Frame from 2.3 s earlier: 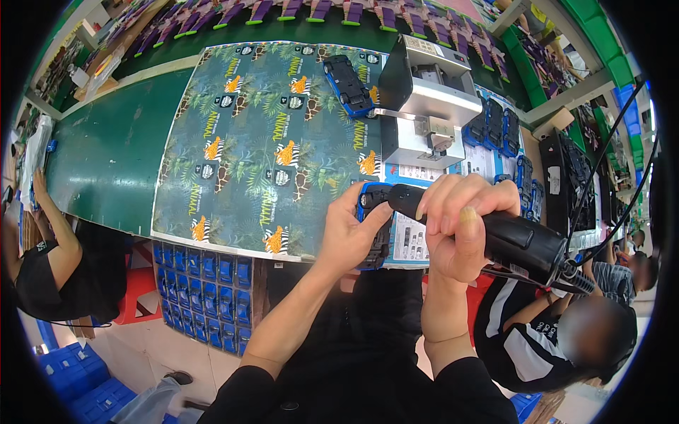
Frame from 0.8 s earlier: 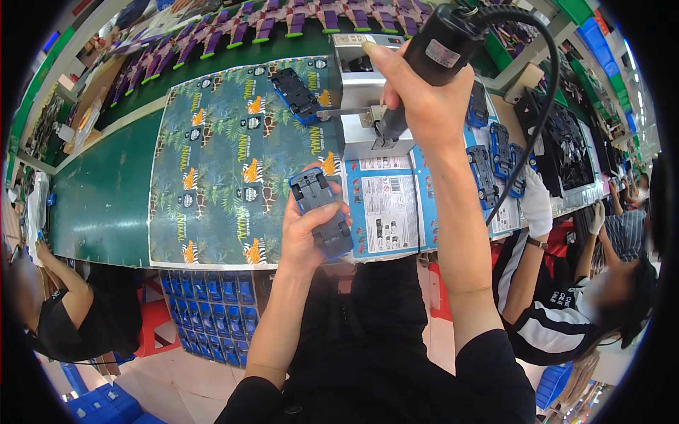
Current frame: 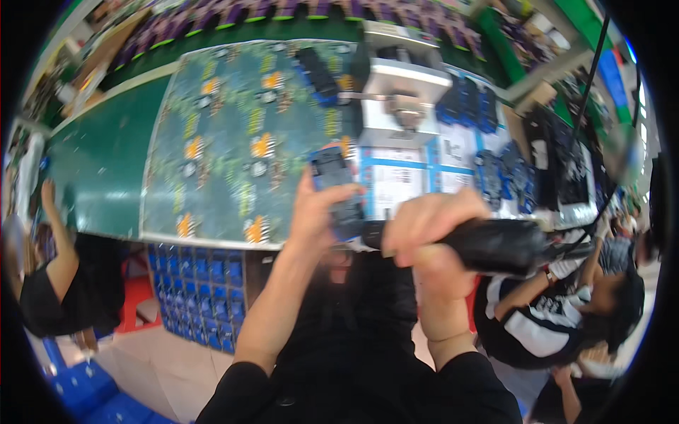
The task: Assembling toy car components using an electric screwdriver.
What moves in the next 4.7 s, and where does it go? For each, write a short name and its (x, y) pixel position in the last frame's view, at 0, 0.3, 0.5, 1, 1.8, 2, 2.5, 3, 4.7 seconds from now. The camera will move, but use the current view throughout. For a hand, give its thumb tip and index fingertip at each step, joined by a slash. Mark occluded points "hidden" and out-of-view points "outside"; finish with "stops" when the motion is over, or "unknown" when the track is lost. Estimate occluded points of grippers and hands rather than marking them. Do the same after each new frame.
black electric screwdriver: (467, 244) (401, 234) (382, 237) (484, 248) (475, 191) (489, 213) (520, 259) (547, 219) (460, 181)
blue toy car: (337, 193) (280, 176) (276, 171) (313, 192) (129, 150) (106, 145) (43, 141) stops
blue toy car: (489, 180) (489, 180) (489, 180) (489, 180) (489, 180) (489, 180) (481, 182) (333, 201) (341, 205)
left hand: (350, 193)/(333, 151) (350, 189)/(346, 160) (355, 194)/(357, 181) (296, 154)/(335, 155) (250, 185)/(247, 145) (365, 184)/(373, 168) (481, 177)/(464, 154) (313, 162)/(331, 172) (350, 186)/(347, 175)
right hand: (400, 246)/(422, 227) (339, 272)/(357, 227) (336, 273)/(347, 202) (421, 271)/(436, 241) (435, 192)/(450, 189) (455, 218)/(461, 217) (494, 273)/(497, 262) (532, 202)/(528, 196) (429, 161)/(435, 153)

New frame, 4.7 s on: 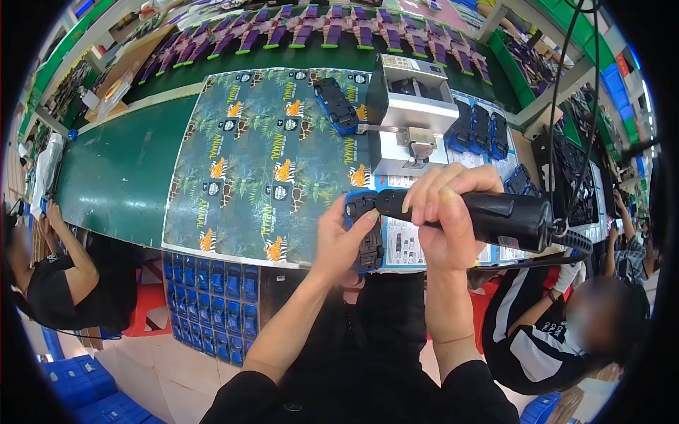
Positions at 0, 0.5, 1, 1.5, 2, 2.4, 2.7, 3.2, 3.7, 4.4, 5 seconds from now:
black electric screwdriver: (472, 215) (460, 215) (461, 228) (496, 143) (500, 201) (469, 280) (464, 278) (449, 275) (448, 274) (490, 246) (480, 240)
blue toy car: (365, 230) (367, 231) (366, 237) (370, 233) (363, 228) (356, 225) (357, 223) (358, 220) (357, 218) (345, 188) (140, 165)
left hand: (375, 213)/(373, 201) (378, 221)/(376, 206) (380, 219)/(377, 204) (374, 210)/(373, 196) (375, 222)/(364, 189) (370, 213)/(358, 179) (370, 213)/(358, 179) (373, 211)/(359, 177) (375, 214)/(363, 176) (364, 200)/(354, 162) (350, 166)/(366, 138)
right hand: (445, 197)/(452, 189) (395, 211)/(422, 201) (406, 221)/(436, 211) (460, 109)/(471, 118) (497, 179)/(498, 179) (466, 286)/(465, 265) (459, 284)/(459, 264) (417, 300)/(438, 275) (430, 299)/(444, 275) (463, 231)/(476, 227) (439, 236)/(454, 231)

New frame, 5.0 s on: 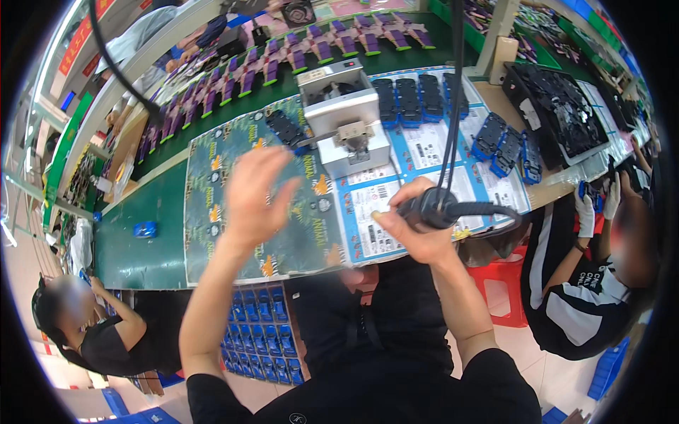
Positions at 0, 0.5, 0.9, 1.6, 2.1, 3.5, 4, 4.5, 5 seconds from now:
black electric screwdriver: (426, 210) (482, 257) (507, 242) (360, 95) (366, 179) (409, 125) (350, 94) (350, 204) (345, 216)
blue toy car: (145, 229) (96, 245) stops
blue toy car: (488, 137) (486, 135) (442, 132) (303, 229) (301, 232) (265, 222) (277, 220) (259, 225) (251, 223)
left hand: (289, 184)/(287, 158) (491, 138)/(471, 127) (445, 152)/(427, 120) (315, 216)/(315, 207) (329, 220)/(325, 204) (297, 215)/(292, 197) (309, 219)/(299, 198) (314, 218)/(301, 196) (318, 212)/(311, 195)
right hand: (375, 219)/(394, 210) (432, 267)/(452, 248) (467, 247)/(480, 227) (312, 98)/(331, 102) (349, 164)/(356, 155) (404, 95)/(402, 99) (305, 97)/(329, 109) (314, 209)/(327, 204) (297, 253)/(319, 229)

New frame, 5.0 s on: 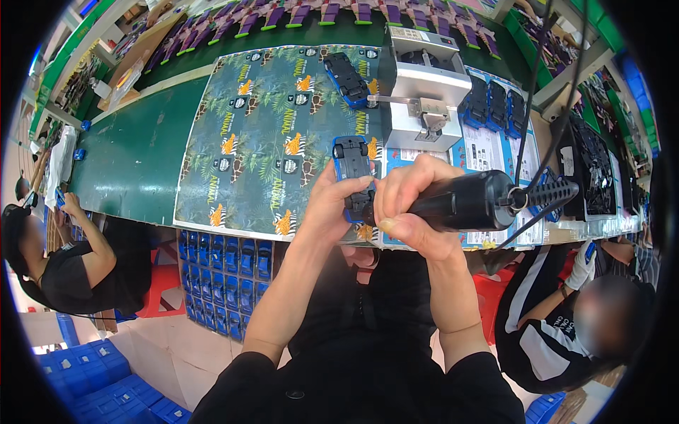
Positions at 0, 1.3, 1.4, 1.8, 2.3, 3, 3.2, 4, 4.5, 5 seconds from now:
black electric screwdriver: (451, 204) (441, 204) (448, 207) (510, 222) (513, 227) (558, 291) (564, 283) (485, 84) (511, 179) (476, 185)
blue toy car: (354, 178) (360, 178) (361, 178) (335, 157) (134, 165) (68, 185) stops
blue toy car: hidden hidden hidden hidden (510, 180) (516, 201) (515, 209) (373, 214) (376, 217) (378, 218)
left hand: (367, 179)/(361, 157) (354, 156)/(370, 157) (348, 149)/(375, 155) (345, 172)/(343, 133) (179, 177)/(161, 141) (511, 188)/(485, 170) (508, 200)/(491, 184) (376, 183)/(380, 183) (396, 199)/(394, 187) (398, 202)/(395, 189)
right hand: (380, 229)/(407, 207) (384, 254)/(399, 216) (385, 254)/(399, 219) (495, 233)/(492, 209) (504, 237)/(503, 215) (533, 319)/(537, 292) (542, 308)/(546, 280) (429, 62)/(449, 72) (522, 157)/(517, 152) (446, 169)/(464, 169)

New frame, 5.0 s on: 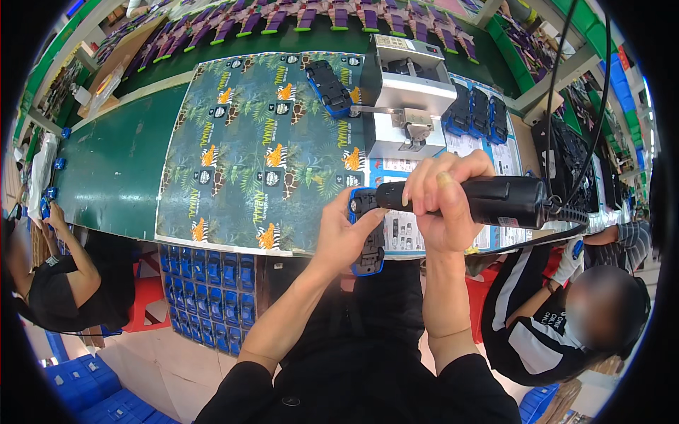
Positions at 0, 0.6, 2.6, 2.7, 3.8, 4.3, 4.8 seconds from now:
black electric screwdriver: (467, 199) (478, 219) (439, 245) (440, 248) (473, 236) (481, 221) (482, 199)
blue toy car: (367, 231) (366, 231) (345, 201) (344, 201) (134, 185) (155, 185) (287, 195)
left hand: (384, 212)/(381, 200) (381, 211)/(381, 201) (357, 194)/(350, 167) (355, 192)/(351, 168) (237, 227)/(223, 189) (158, 161)/(156, 168) (238, 160)/(301, 170)
right hand: (438, 184)/(454, 182) (458, 208)/(457, 192) (401, 253)/(424, 233) (402, 255)/(423, 234) (464, 218)/(469, 209) (450, 207)/(470, 180) (463, 221)/(506, 204)

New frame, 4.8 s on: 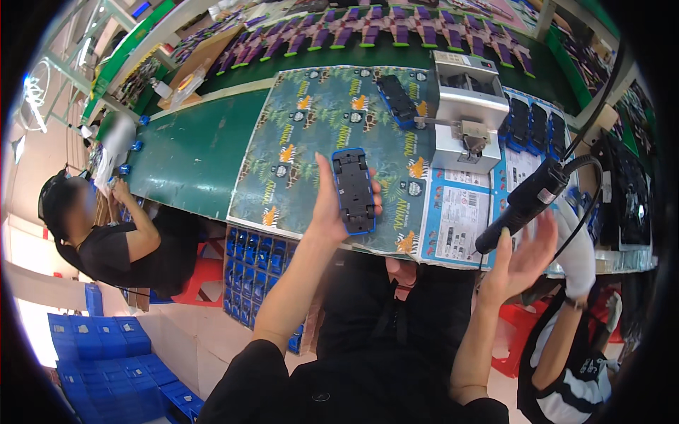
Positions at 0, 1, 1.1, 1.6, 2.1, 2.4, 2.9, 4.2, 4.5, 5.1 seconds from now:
blue toy car: (354, 191) (367, 202) (365, 205) (363, 202) (366, 202) (360, 205) (364, 205) (362, 204) (362, 204) (369, 202)
left hand: (315, 157)/(370, 172) (325, 172)/(382, 183) (324, 174)/(382, 185) (319, 175)/(376, 183) (319, 180)/(372, 183) (311, 186)/(364, 184) (313, 186)/(367, 184) (315, 187)/(372, 185) (323, 187)/(370, 186) (317, 187)/(375, 185)
right hand: (511, 233)/(554, 220) (362, 235)/(400, 203) (365, 234)/(401, 203) (356, 233)/(395, 197) (365, 228)/(395, 203) (363, 239)/(397, 209) (366, 242)/(392, 217) (373, 249)/(398, 224) (371, 250)/(393, 225) (371, 246)/(391, 223)

